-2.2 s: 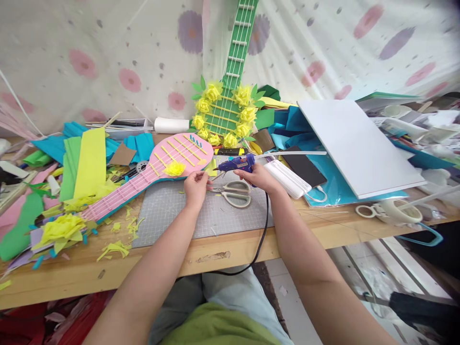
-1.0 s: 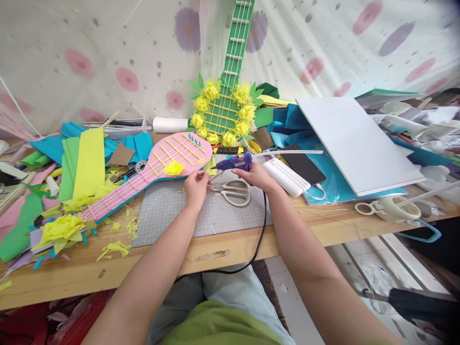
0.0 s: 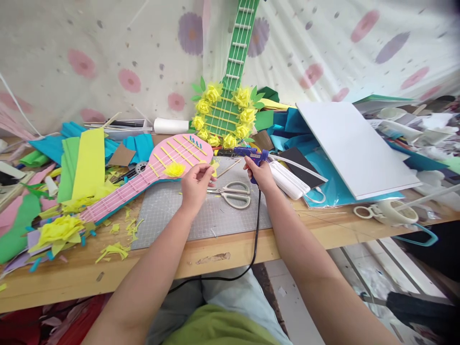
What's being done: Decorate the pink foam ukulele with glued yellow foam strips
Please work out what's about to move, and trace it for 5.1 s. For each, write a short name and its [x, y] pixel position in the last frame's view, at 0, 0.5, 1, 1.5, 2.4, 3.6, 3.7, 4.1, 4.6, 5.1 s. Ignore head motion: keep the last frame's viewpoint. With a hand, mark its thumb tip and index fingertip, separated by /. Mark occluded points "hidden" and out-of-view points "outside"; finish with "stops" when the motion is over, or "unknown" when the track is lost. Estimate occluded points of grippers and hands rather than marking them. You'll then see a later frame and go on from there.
blue hot glue gun: [253, 154] [250, 156] [250, 154] [251, 155] [252, 164] stops
small yellow strip: [214, 168] [154, 157] [163, 159] [168, 163] [167, 163] hidden hidden hidden hidden hidden
left hand: [214, 168]/[212, 168] [156, 157]/[152, 158] [162, 160]/[163, 156] [165, 162]/[166, 160] [171, 160]/[174, 153] [177, 149]/[179, 155] [181, 152]/[182, 158] [186, 168]/[188, 168] [179, 173]/[182, 172] [177, 173]/[181, 173]
right hand: [245, 157]/[246, 167] [243, 158]/[244, 169] [244, 157]/[245, 169] [244, 158]/[246, 169] [248, 175]/[257, 173] [199, 157]/[200, 156] [199, 155]/[199, 154] [197, 158]/[197, 156] [191, 161]/[191, 160] [187, 164]/[185, 163]

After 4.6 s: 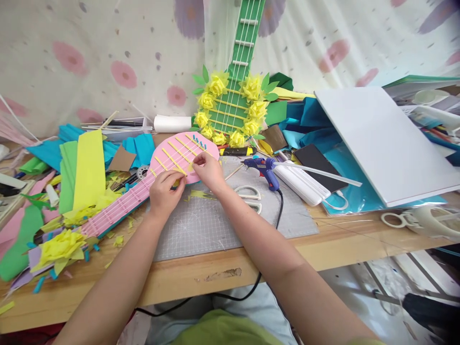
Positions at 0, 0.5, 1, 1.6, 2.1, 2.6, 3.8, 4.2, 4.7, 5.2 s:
pink foam ukulele: [158, 173] [158, 173] [157, 174] [156, 174] [156, 174] [156, 174] [154, 181] stops
left hand: [182, 179]/[185, 177] [180, 179]/[184, 178] [180, 179]/[184, 177] [180, 178]/[182, 177] [180, 179]/[182, 177] [178, 178]/[180, 174] [159, 176]/[157, 167] [214, 180]/[207, 178] [209, 186]/[204, 187] [208, 184]/[203, 188]
right hand: [195, 165]/[194, 164] [190, 169]/[189, 167] [188, 170]/[187, 169] [184, 163]/[185, 168] [186, 166]/[188, 166] [188, 169]/[191, 166] [209, 168]/[217, 160] [208, 172]/[211, 170] [219, 177]/[219, 173] [255, 178]/[268, 179]

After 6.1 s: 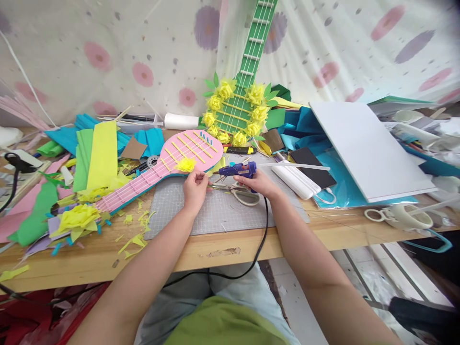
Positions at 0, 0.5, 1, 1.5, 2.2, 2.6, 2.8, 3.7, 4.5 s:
blue hot glue gun: [243, 170] [243, 169] [243, 168] [263, 159] stops
pink foam ukulele: [162, 169] [162, 169] [162, 169] [162, 169] [162, 169] [163, 174] [169, 179] [190, 175] [191, 176]
small yellow strip: [210, 173] [210, 173] [211, 174] [214, 175] [145, 147] [161, 166] [167, 173] [180, 148] [187, 149]
left hand: [209, 174]/[206, 176] [210, 174]/[207, 176] [212, 175]/[208, 176] [216, 176]/[211, 178] [146, 148]/[142, 149] [164, 167]/[158, 167] [169, 173]/[164, 173] [179, 149]/[177, 148] [185, 151]/[182, 146]
right hand: [232, 177]/[236, 179] [232, 177]/[236, 179] [233, 176]/[238, 180] [252, 163]/[255, 170] [258, 175]/[270, 178] [220, 177]/[223, 170] [216, 171]/[216, 163] [197, 164]/[191, 147] [201, 159]/[191, 152]

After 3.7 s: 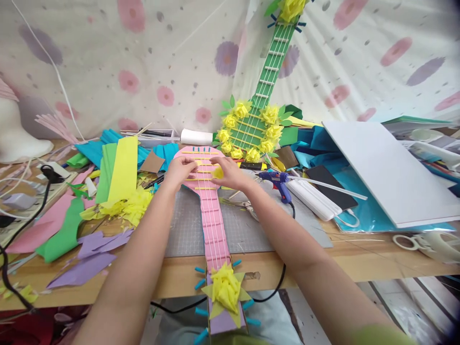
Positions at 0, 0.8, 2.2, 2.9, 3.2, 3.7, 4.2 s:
small yellow strip: [198, 164] [204, 164] [214, 171] stops
left hand: [198, 164]/[196, 163] [202, 165]/[199, 161] [213, 176]/[209, 169] [213, 168]/[210, 167] stops
right hand: [213, 179]/[209, 163] [217, 175]/[208, 167] [221, 171]/[214, 169] stops

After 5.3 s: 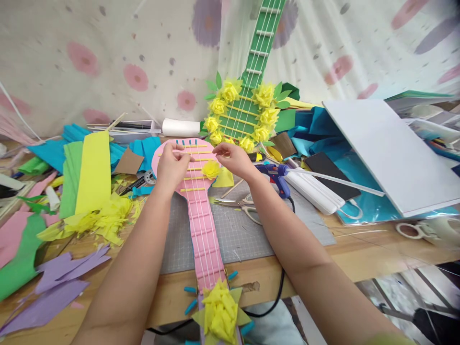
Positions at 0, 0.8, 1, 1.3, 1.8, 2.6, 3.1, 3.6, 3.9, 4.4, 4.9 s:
white-handled scissors: [242, 206] [242, 206] [242, 206] [242, 206] [242, 206] [242, 206] [242, 206] [242, 206] [242, 206] [244, 201] [235, 189]
folded yellow square sheet: [224, 178] [224, 178] [224, 178] [224, 178] [224, 178] [224, 177] [227, 165] [217, 179] [197, 168] [190, 166] [194, 165]
left hand: [188, 157]/[186, 150] [201, 161]/[206, 154] [207, 170]/[214, 161] [197, 165]/[204, 160] [208, 176]/[206, 156] [182, 157]/[183, 150] [214, 161]/[203, 146] [223, 178]/[219, 171] [199, 168]/[197, 162] [189, 169]/[185, 161] [192, 168]/[189, 161]
right hand: [219, 158]/[212, 155] [223, 160]/[212, 158] [222, 160]/[212, 158] [220, 164]/[215, 165] [218, 171]/[216, 162] [233, 169]/[231, 154] [231, 155]/[229, 136] [224, 169]/[221, 155] [242, 188]/[238, 182] [266, 213]/[260, 203] [237, 203]/[240, 201]

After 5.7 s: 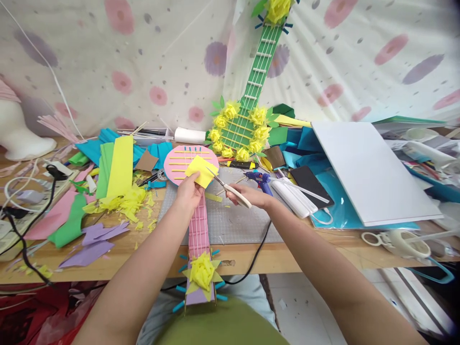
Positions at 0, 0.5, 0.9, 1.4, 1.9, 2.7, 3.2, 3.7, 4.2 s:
white-handled scissors: [229, 189] [228, 195] [227, 192] [227, 191] [234, 179] [234, 172] [236, 171] [236, 190] [235, 191]
folded yellow square sheet: [202, 171] [204, 174] [203, 174] [202, 172] [204, 174] [209, 172] [217, 169] [209, 163] [215, 171]
left hand: [200, 173]/[197, 167] [202, 175]/[200, 170] [201, 176]/[199, 172] [199, 174]/[197, 168] [203, 176]/[202, 170] [214, 180]/[214, 175] [217, 175]/[217, 172] [209, 170]/[208, 165] [214, 175]/[214, 172]
right hand: [224, 196]/[230, 198] [224, 201]/[230, 204] [221, 199]/[229, 201] [223, 201]/[228, 200] [222, 188]/[229, 188] [218, 176]/[227, 174] [220, 169]/[228, 172] [230, 199]/[236, 199] [228, 199]/[238, 200]

